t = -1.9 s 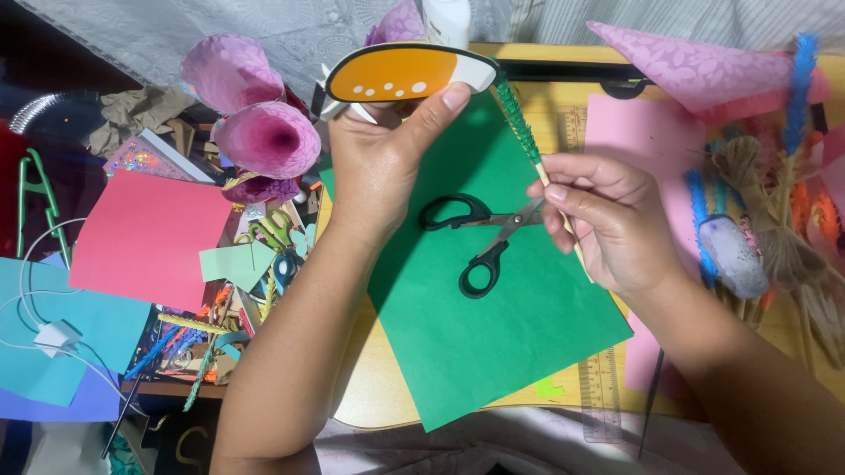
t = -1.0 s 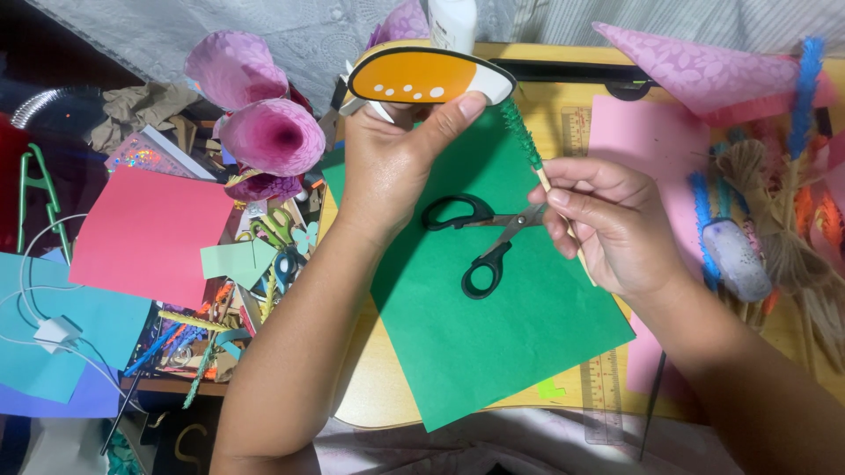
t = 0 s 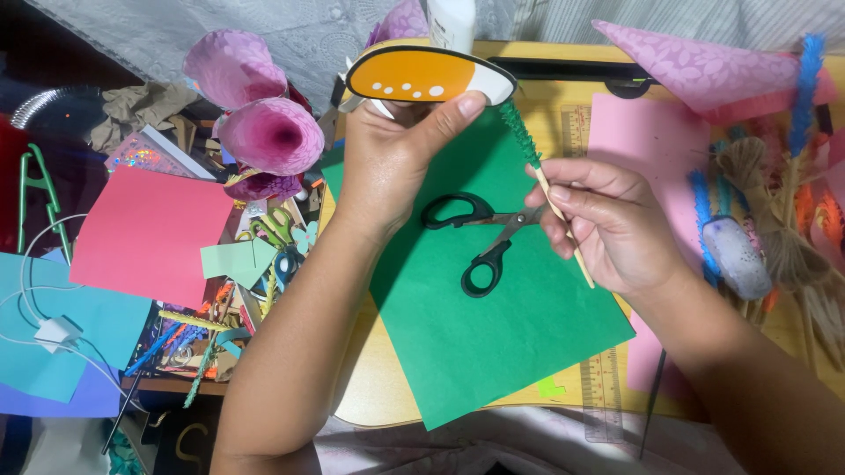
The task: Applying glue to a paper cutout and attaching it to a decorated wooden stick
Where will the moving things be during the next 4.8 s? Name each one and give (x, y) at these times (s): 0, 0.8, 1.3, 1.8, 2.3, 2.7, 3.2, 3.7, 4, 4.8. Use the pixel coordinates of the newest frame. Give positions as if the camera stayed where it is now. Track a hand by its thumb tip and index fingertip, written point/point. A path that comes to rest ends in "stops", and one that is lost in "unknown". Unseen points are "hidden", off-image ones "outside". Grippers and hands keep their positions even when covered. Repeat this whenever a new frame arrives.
orange and white paper cutout: (426, 75) (421, 71) (420, 71) (423, 76) (403, 63) (408, 73) (418, 79) stops
left hand: (475, 103)/(466, 86) (469, 94)/(455, 78) (468, 92)/(457, 82) (468, 93)/(457, 83) (457, 84)/(448, 69) (457, 85)/(454, 72) (460, 87)/(448, 70) (462, 83)/(456, 72) (460, 83)/(454, 72) (458, 86)/(450, 69)

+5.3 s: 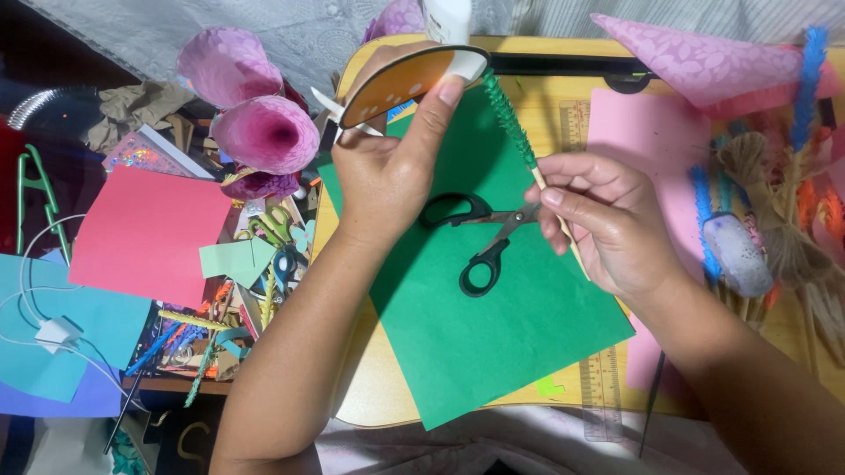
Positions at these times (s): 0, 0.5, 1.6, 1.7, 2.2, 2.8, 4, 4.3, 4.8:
orange and white paper cutout: (409, 82) (420, 86) (407, 85) (404, 86) (416, 96) (426, 94) (443, 145) (428, 135) (435, 141)
left hand: (449, 83)/(443, 72) (461, 82)/(461, 73) (448, 84)/(445, 73) (444, 80)/(444, 69) (461, 90)/(465, 82) (463, 82)/(469, 57) (477, 100)/(500, 87) (464, 91)/(483, 76) (469, 95)/(485, 74)

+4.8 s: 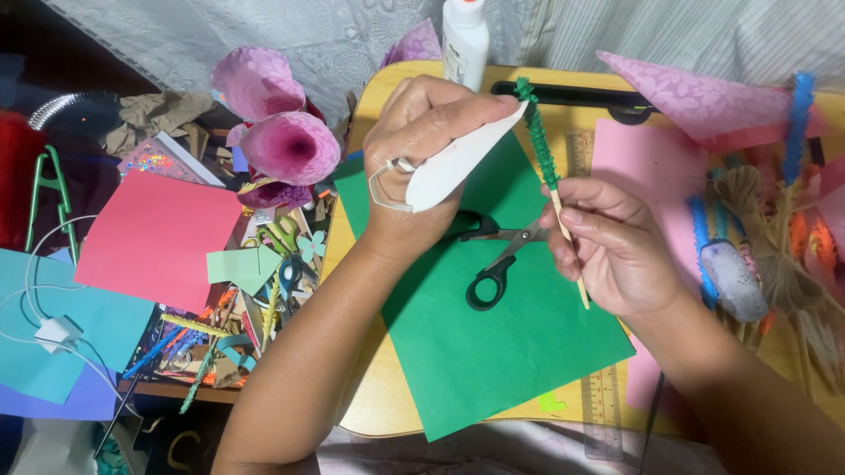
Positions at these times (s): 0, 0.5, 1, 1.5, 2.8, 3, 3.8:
right hand: (567, 220)/(553, 192) (567, 215)/(552, 191) (566, 219)/(548, 192) (567, 219)/(547, 193) (575, 211)/(569, 177) (567, 214)/(569, 176) (565, 219)/(560, 185)

